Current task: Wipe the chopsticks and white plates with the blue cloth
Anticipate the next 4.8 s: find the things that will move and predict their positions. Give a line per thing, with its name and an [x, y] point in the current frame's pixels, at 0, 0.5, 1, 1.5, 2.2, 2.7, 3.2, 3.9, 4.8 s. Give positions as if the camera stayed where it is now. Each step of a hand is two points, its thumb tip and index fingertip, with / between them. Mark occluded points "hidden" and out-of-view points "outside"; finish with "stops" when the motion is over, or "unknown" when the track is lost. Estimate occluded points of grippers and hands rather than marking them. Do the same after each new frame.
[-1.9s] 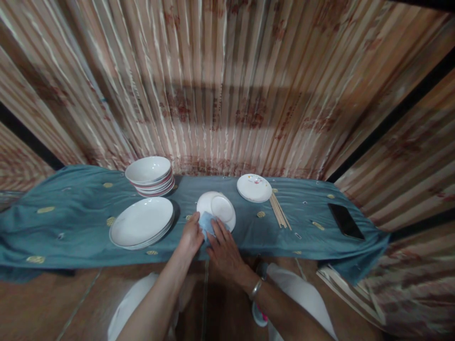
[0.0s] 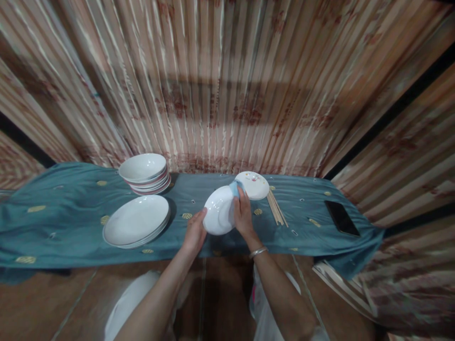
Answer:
blue cloth: [235, 189] [239, 195] [235, 203] [232, 210] [222, 223] [209, 228] [200, 221] [205, 201] [237, 188]
left hand: [208, 208]/[211, 211] [204, 207]/[207, 208] [198, 209]/[204, 204] [196, 210]/[203, 205] [195, 211]/[202, 206] [195, 212]/[203, 206] [194, 211]/[199, 211] [198, 205]/[207, 200] [204, 208]/[209, 208]
right hand: [237, 199]/[238, 187] [236, 205]/[240, 194] [230, 212]/[235, 201] [224, 220]/[233, 209] [217, 241]/[224, 221] [208, 253]/[208, 231] [207, 241]/[197, 232] [209, 214]/[204, 201] [237, 200]/[237, 189]

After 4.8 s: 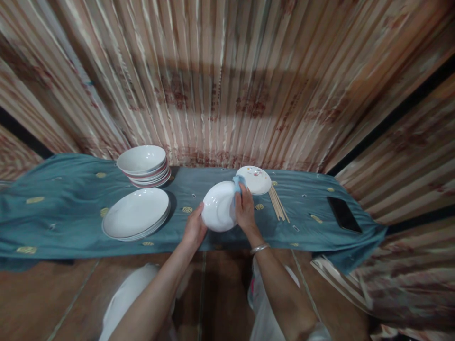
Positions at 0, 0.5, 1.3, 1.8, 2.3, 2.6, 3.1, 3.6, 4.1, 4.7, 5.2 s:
small white plate: [220, 207] [215, 207] [212, 215] [212, 213] [213, 211] [215, 209] [216, 214] stops
blue cloth: [238, 183] [236, 194] [226, 212] [214, 224] [202, 215] [202, 204] [212, 193] [229, 199] [231, 210] [218, 220] [210, 210]
left hand: [204, 202]/[210, 202] [197, 206]/[205, 199] [192, 210]/[199, 203] [192, 208]/[201, 202] [193, 208]/[202, 207] [195, 206]/[203, 201] [199, 206]/[205, 202] [198, 207]/[203, 203] [196, 209]/[201, 203] [195, 209]/[203, 204] [196, 209]/[204, 204]
right hand: [238, 195]/[239, 183] [232, 204]/[237, 194] [220, 228]/[228, 211] [208, 246]/[214, 223] [203, 235]/[200, 219] [202, 217]/[202, 202] [212, 204]/[213, 194] [228, 209]/[227, 199] [229, 223]/[232, 212] [214, 236]/[214, 221] [206, 226]/[207, 213]

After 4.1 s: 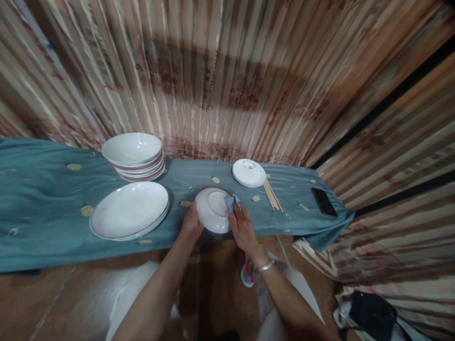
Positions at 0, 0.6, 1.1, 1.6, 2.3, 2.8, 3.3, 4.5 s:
blue cloth: [232, 203] [222, 212] [213, 203] [218, 195] [226, 211] [208, 209] [203, 192] [221, 221]
right hand: [232, 215]/[233, 204] [219, 229]/[218, 214] [211, 219]/[209, 206] [218, 208]/[217, 198] [226, 223]/[224, 213] [207, 229]/[205, 212] [202, 207]/[201, 194] [213, 238]/[222, 219]

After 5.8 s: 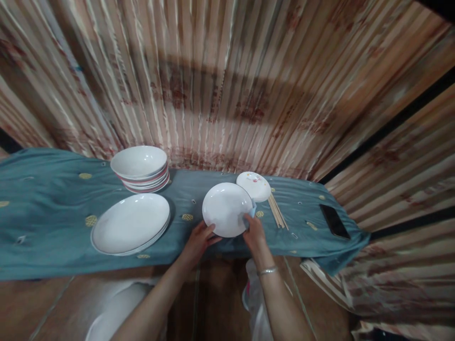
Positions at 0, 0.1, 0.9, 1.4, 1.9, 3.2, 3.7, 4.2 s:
small white plate: [227, 209] [226, 210] [227, 219] [225, 218] [227, 219] stops
blue cloth: [252, 211] [250, 212] [242, 216] [240, 216] [236, 205] [201, 215] [211, 233] [233, 239]
left hand: [215, 223]/[216, 217] [216, 225]/[216, 219] [213, 226]/[213, 223] [207, 224]/[203, 212] [211, 226]/[206, 212] [212, 228]/[211, 218] [209, 232]/[210, 215] [213, 228]/[206, 212]
right hand: [243, 214]/[242, 210] [242, 214]/[241, 210] [250, 213]/[244, 213] [248, 215]/[242, 211] [240, 204]/[236, 199] [206, 220]/[201, 224] [214, 236]/[207, 233] [239, 243]/[230, 241]

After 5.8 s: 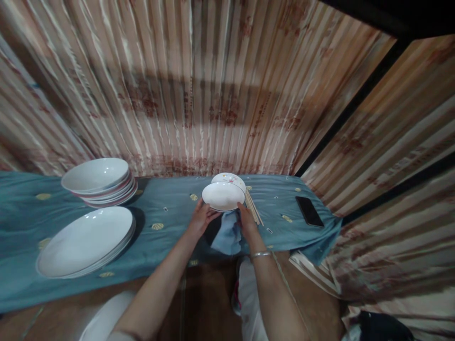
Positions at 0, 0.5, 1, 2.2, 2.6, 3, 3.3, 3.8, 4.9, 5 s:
small white plate: [223, 196] [229, 192] [228, 185] stops
blue cloth: [227, 234] [227, 228] hidden [201, 236] [189, 231] [190, 225] [193, 227] [193, 227] [185, 227] [183, 227]
left hand: [213, 202]/[208, 196] [217, 194]/[215, 190] [220, 192]/[215, 188] [197, 224]/[197, 222] [184, 222]/[185, 219] [179, 224]/[181, 222] [177, 233]/[183, 228] [186, 225]/[184, 217] [186, 229]/[189, 223] unknown

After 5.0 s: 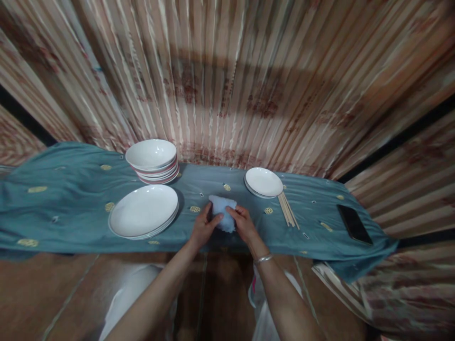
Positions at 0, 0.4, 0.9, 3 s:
blue cloth: [223, 213] [221, 215] [217, 220] [196, 216]
right hand: [226, 208]/[224, 210] [220, 209]/[217, 208] [216, 214]/[214, 213] [188, 217]/[189, 204]

